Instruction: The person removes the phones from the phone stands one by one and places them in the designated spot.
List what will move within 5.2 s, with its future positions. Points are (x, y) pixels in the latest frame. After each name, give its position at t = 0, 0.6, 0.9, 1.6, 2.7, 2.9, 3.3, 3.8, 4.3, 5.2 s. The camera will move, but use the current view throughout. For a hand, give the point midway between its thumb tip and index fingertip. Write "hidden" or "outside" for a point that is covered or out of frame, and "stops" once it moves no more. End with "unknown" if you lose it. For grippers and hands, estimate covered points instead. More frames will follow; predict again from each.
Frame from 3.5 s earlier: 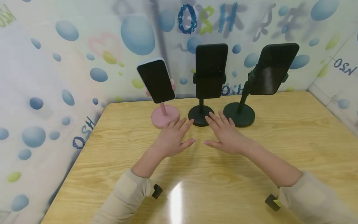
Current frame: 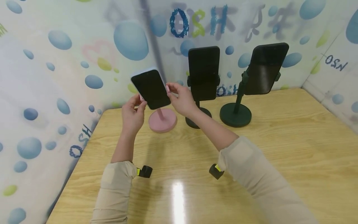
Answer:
phone in light blue case: (151, 89) (151, 91) (152, 92) (159, 95) (194, 105) (202, 107) (213, 113) (215, 117) stops
pink phone stand: (160, 114) (161, 114) (161, 115) (167, 123) (194, 136) (199, 137) (207, 140) (207, 143) stops
left hand: (142, 101) (142, 102) (142, 101) (148, 106) (178, 119) (185, 120) (195, 124) (196, 129) stops
right hand: (164, 89) (163, 92) (164, 93) (172, 97) (211, 113) (219, 115) (229, 121) (230, 124) stops

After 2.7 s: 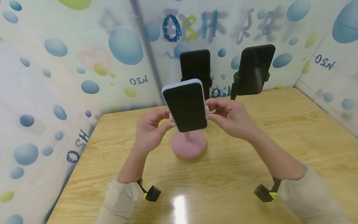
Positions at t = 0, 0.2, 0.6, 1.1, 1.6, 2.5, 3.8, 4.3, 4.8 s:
phone in light blue case: (186, 106) (194, 108) (205, 113) (207, 117) (208, 119) (208, 119) (206, 118) (202, 115) (201, 115)
pink phone stand: (187, 136) (193, 137) (200, 141) (201, 143) (200, 144) (201, 144) (200, 144) (196, 147) (195, 146)
left hand: (171, 120) (178, 121) (188, 125) (189, 130) (189, 130) (190, 129) (196, 120) (197, 120) (197, 124)
right hand: (203, 113) (210, 115) (220, 121) (222, 124) (222, 125) (222, 125) (217, 115) (181, 109) (187, 106)

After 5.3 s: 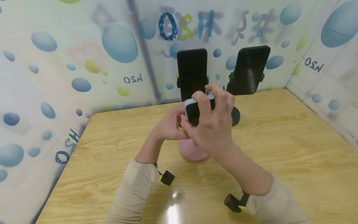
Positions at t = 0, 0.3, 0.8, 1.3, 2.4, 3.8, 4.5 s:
phone in light blue case: (200, 113) (200, 114) (199, 114) (200, 114) (198, 121) (218, 131) (235, 138)
pink phone stand: (192, 145) (193, 146) (193, 146) (193, 145) (194, 150) (195, 135) (197, 134)
left hand: (194, 125) (193, 127) (191, 129) (190, 130) (196, 126) (200, 117) (198, 108)
right hand: (186, 105) (186, 105) (187, 106) (188, 106) (184, 118) (204, 126) (222, 130)

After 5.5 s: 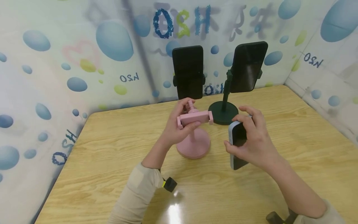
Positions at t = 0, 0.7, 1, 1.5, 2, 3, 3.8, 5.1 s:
phone in light blue case: (241, 142) (248, 160) (250, 163) (249, 162) (249, 162) (246, 162) stops
pink phone stand: (192, 133) (160, 116) (152, 111) (148, 111) stops
left hand: (194, 111) (158, 94) (148, 89) (144, 88) (142, 89) stops
right hand: (226, 131) (229, 144) (231, 146) (232, 145) (232, 145) (229, 144) (226, 146) (224, 148)

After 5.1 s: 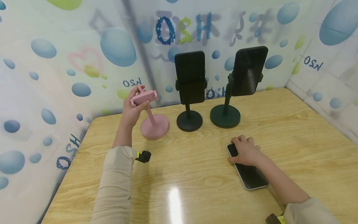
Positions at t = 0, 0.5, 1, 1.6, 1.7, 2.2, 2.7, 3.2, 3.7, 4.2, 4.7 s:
left hand: (144, 94) (144, 93) (144, 93) (139, 87) (142, 85) (172, 76) (177, 80) (176, 82) (176, 83) (177, 85) (177, 87)
right hand: (227, 151) (227, 151) (227, 150) (220, 137) (217, 132) (207, 89) (202, 81) (202, 82) (202, 83) (202, 84) (202, 86)

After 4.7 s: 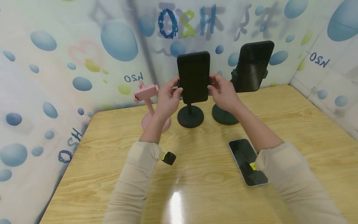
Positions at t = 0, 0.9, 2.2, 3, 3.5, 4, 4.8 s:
black phone: (194, 77) (192, 81) (193, 88) (198, 102) (198, 106) (200, 108) (202, 111)
black phone stand: (190, 109) (190, 110) (191, 127) (192, 139) (193, 142) (194, 144) (193, 145)
left hand: (180, 83) (176, 86) (175, 96) (178, 109) (179, 112) (180, 115) (181, 118)
right hand: (205, 82) (204, 85) (209, 96) (212, 110) (213, 114) (214, 116) (216, 120)

